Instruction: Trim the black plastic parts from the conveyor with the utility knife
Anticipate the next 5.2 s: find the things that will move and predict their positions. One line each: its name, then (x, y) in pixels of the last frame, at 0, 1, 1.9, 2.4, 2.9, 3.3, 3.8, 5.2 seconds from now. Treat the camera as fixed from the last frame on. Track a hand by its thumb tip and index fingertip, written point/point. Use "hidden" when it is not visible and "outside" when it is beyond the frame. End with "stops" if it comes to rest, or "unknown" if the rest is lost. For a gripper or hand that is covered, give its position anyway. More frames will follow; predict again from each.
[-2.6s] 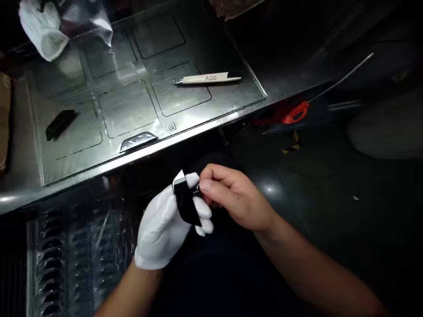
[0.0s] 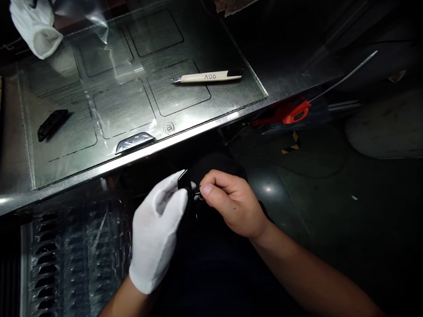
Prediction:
glossy black plastic part: (186, 188) outside hidden hidden hidden hidden hidden hidden
glossy black plastic part: hidden hidden hidden hidden (155, 168) (178, 201) (179, 197) (175, 200)
small black plastic sprue: hidden hidden hidden hidden (174, 166) (189, 197) (188, 195) (190, 192)

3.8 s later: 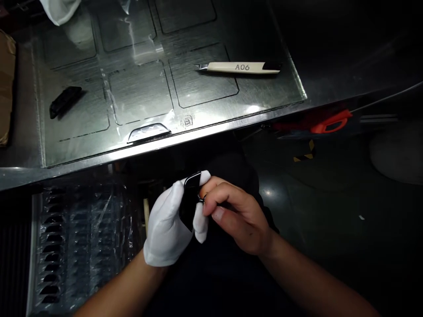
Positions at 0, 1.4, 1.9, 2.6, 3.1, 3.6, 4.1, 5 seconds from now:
glossy black plastic part: (190, 200) (185, 202) (199, 194) (144, 221) (147, 216) (151, 210) (155, 203) (170, 222)
beige utility knife marked A06: (239, 67) (239, 67) (239, 67) (239, 67) (239, 67) (217, 65) (189, 194) (184, 207)
small black plastic sprue: (201, 200) (202, 196) (219, 204) hidden hidden hidden hidden hidden
left hand: (178, 181)/(209, 179) (173, 193)/(201, 181) (209, 206)/(206, 183) (126, 247)/(155, 226) unknown
right hand: (214, 212)/(208, 217) (211, 208)/(204, 188) (210, 204)/(210, 199) unknown

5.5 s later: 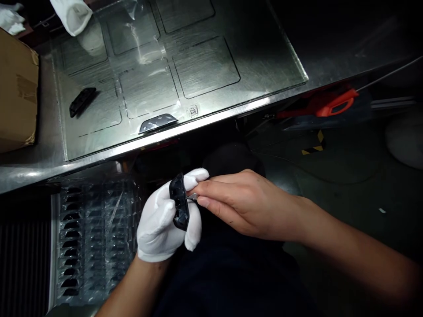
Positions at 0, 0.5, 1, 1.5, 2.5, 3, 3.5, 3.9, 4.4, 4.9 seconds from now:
glossy black plastic part: (179, 202) (180, 200) (180, 200) (182, 201) (195, 194) (198, 194) (176, 182) (179, 184) (185, 187) (185, 183)
beige utility knife marked A06: (194, 197) (193, 209) (194, 199) (194, 203) (204, 175) (207, 172) (209, 183) (206, 177) stops
left hand: (173, 198)/(196, 179) (173, 196)/(196, 180) (172, 196)/(194, 178) (175, 194)/(197, 178) (194, 192)/(204, 179) (198, 193)/(207, 184) (170, 180)/(178, 167) (173, 182)/(183, 169) (180, 185)/(190, 169) (181, 183)/(188, 170)
right hand: (203, 205)/(189, 200) (203, 213)/(183, 201) (205, 206)/(186, 194) (205, 212)/(186, 199) (219, 179)/(200, 167) (222, 175)/(208, 166) (222, 190)/(214, 185) (212, 182)/(209, 178) (210, 184)/(217, 187) (217, 186)/(227, 189)

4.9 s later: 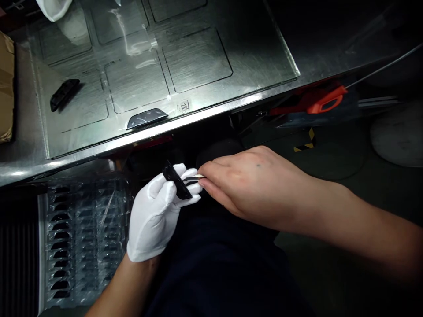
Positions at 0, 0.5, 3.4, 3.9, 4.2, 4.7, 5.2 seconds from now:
glossy black plastic part: (176, 180) (175, 176) hidden hidden hidden (151, 181) (142, 166)
beige utility knife marked A06: (197, 177) (199, 180) (261, 42) stops
orange air blow gun: (323, 100) (323, 100) hidden hidden outside (333, 89) (333, 89)

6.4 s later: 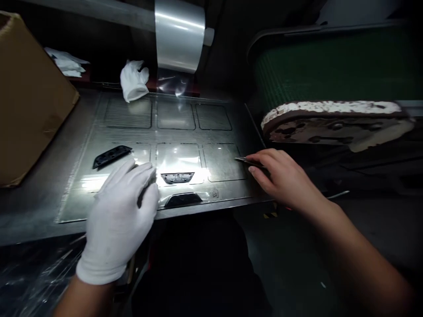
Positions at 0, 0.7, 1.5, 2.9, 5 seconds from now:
glossy black plastic part: (183, 200) (183, 200) (183, 200) (187, 265) hidden
beige utility knife marked A06: (253, 162) (181, 175) (237, 155) (251, 162) (251, 162)
left hand: (153, 185)/(162, 177) (161, 189)/(162, 180) (156, 192)/(160, 170) (183, 273)/(188, 262) (46, 235)/(35, 243)
right hand: (248, 168)/(245, 160) (202, 183)/(183, 172) (252, 164)/(238, 153) (190, 275)/(188, 278) (167, 264)/(163, 268)

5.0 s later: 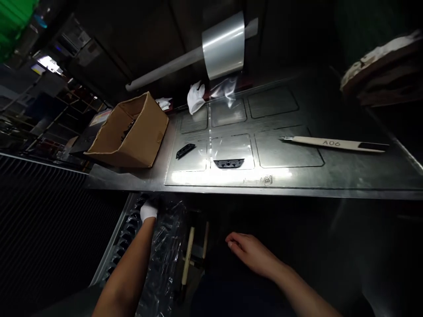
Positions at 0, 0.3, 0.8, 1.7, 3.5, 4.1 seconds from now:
left hand: (162, 199)/(158, 202) (162, 199)/(164, 207) (232, 165)/(240, 161) (229, 158)/(241, 152) unknown
right hand: (229, 240)/(227, 244) (232, 245)/(227, 247) (236, 246)/(229, 246) (236, 249)/(228, 247) unknown

